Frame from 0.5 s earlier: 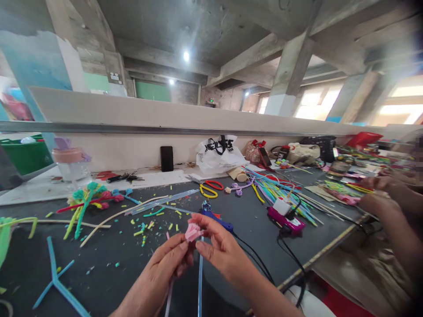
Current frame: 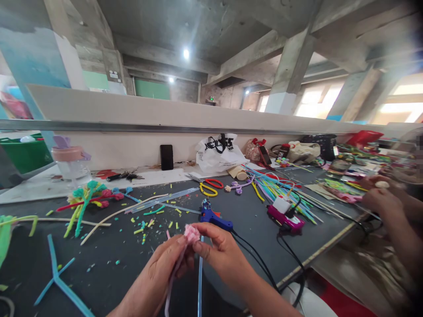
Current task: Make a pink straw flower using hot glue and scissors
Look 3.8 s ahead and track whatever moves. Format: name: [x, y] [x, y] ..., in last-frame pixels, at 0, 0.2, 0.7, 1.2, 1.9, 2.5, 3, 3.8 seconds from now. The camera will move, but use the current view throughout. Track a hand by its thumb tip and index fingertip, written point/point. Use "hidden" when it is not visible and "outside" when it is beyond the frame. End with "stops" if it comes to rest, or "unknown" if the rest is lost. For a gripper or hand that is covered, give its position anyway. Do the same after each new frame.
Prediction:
pink pipe-cleaner flower with stem: [192, 234] [192, 237] [195, 235] [193, 238] [192, 240] [194, 236] [193, 237] [200, 228]
right hand: [192, 244]/[187, 230] [191, 246]/[187, 235] [195, 241]/[190, 236] [192, 243]/[187, 237] [190, 247]/[186, 242] [195, 242]/[188, 237] [192, 242]/[186, 238] [199, 232]/[194, 225]

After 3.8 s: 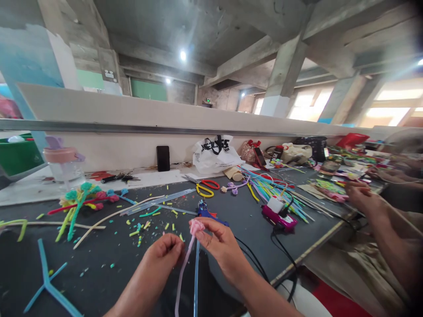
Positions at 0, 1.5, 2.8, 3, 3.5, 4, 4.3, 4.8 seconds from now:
pink pipe-cleaner flower with stem: [196, 228] [190, 235] [183, 244] [182, 247] [184, 254] [182, 253] [184, 252] [227, 215]
left hand: [188, 241]/[182, 255] [198, 259]/[196, 259] [190, 256]/[186, 229] [191, 256]/[188, 243] [192, 260]/[191, 254] [191, 263]/[188, 255] [193, 270]/[191, 235] [177, 219]/[174, 219]
right hand: [195, 232]/[190, 226] [192, 237]/[185, 250] [186, 250]/[187, 257] [183, 252]/[188, 259] [194, 244]/[190, 268] [187, 252]/[186, 265] [191, 249]/[191, 265] [233, 213]/[217, 225]

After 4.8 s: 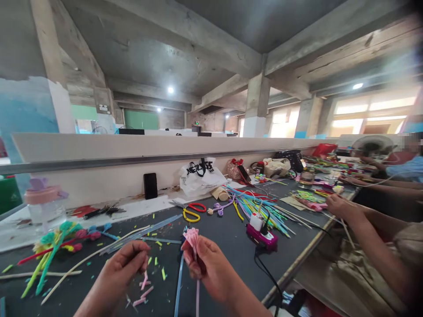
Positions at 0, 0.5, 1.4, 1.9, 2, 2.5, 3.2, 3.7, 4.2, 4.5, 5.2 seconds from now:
pink pipe-cleaner flower with stem: [192, 239] [200, 233] [199, 253] [196, 260] [197, 256] [188, 257] [186, 261] [187, 254] [183, 255] [182, 258] [180, 255]
left hand: [148, 249]/[148, 250] [175, 224]/[174, 233] [177, 250]/[173, 260] [181, 259]/[178, 267] [180, 257]/[180, 264] [180, 258]/[181, 271] [180, 274]/[181, 285] [176, 261]/[183, 264] [174, 263]/[183, 265] [173, 267]/[179, 275] [173, 259]/[175, 266]
right hand: [196, 236]/[185, 250] [204, 230]/[203, 246] [196, 257]/[202, 276] [190, 258]/[198, 281] [192, 257]/[199, 279] [187, 261]/[194, 284] [186, 260]/[192, 286] [189, 253]/[190, 278] [183, 257]/[188, 279] [181, 261]/[186, 282] [186, 254]/[186, 274]

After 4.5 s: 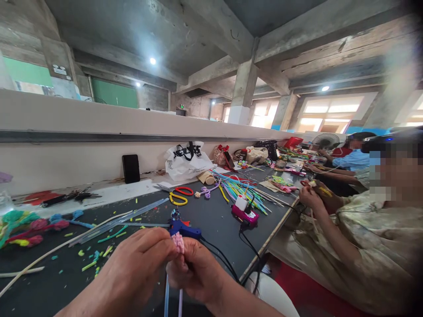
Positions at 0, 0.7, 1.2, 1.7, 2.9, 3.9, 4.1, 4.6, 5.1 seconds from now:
pink pipe-cleaner flower with stem: [178, 242] [177, 239] [176, 238] [179, 232] [180, 231] [179, 234] [181, 231] stops
left hand: [170, 253]/[177, 259] [170, 244]/[173, 252] [163, 244]/[174, 249] [170, 241]/[176, 243] [179, 237]/[176, 242] [180, 236]/[174, 251] [177, 237]/[172, 248] [173, 238]/[175, 243] [176, 236]/[176, 243]
right hand: [178, 245]/[184, 265] [184, 239]/[184, 257] [180, 237]/[179, 251] [184, 229]/[182, 247] [181, 234]/[180, 252] [181, 238]/[181, 254] [184, 234]/[183, 250] stops

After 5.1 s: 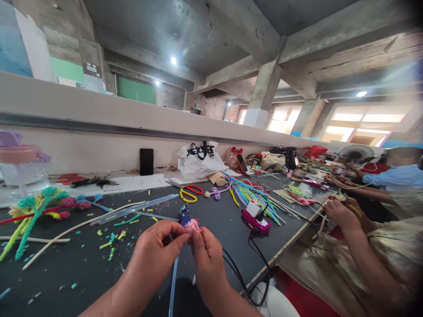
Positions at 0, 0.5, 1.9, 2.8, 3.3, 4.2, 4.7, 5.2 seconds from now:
pink pipe-cleaner flower with stem: [192, 227] [190, 230] [185, 228] [187, 229] [186, 230] [185, 232] [185, 233] [182, 232]
left hand: [189, 232]/[187, 239] [182, 238]/[187, 245] [177, 232]/[179, 238] [179, 234]/[178, 243] [183, 235]/[184, 242] [183, 233]/[181, 240] [183, 237]/[185, 246] [166, 214]/[168, 213]
right hand: [194, 230]/[191, 247] [192, 232]/[189, 251] [187, 234]/[181, 245] [187, 236]/[181, 247] [186, 238]/[180, 248] [185, 240]/[181, 249] [185, 241]/[180, 253] [186, 238]/[177, 244]

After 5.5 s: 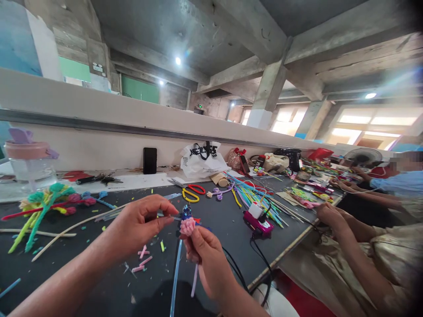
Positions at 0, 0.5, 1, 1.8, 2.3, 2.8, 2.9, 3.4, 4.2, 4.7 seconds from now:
pink pipe-cleaner flower with stem: [188, 227] [189, 231] [189, 230] [186, 233] [188, 232] [183, 236] [182, 237] [184, 242] [192, 233] [191, 234]
left hand: [174, 217]/[177, 218] [186, 232]/[187, 238] [184, 237]/[188, 243] [181, 236]/[180, 243] [184, 233]/[185, 237] [187, 243]/[194, 234] [185, 244]/[192, 237] [187, 248]/[200, 236] [186, 237]/[188, 245] [187, 238]/[188, 249]
right hand: [194, 228]/[184, 240] [189, 237]/[185, 247] [191, 240]/[186, 245] [190, 242]/[184, 247] [193, 241]/[185, 244] [182, 247]/[180, 245] [188, 244]/[179, 246] [190, 247]/[184, 255] [190, 238]/[189, 255] [189, 239]/[189, 256]

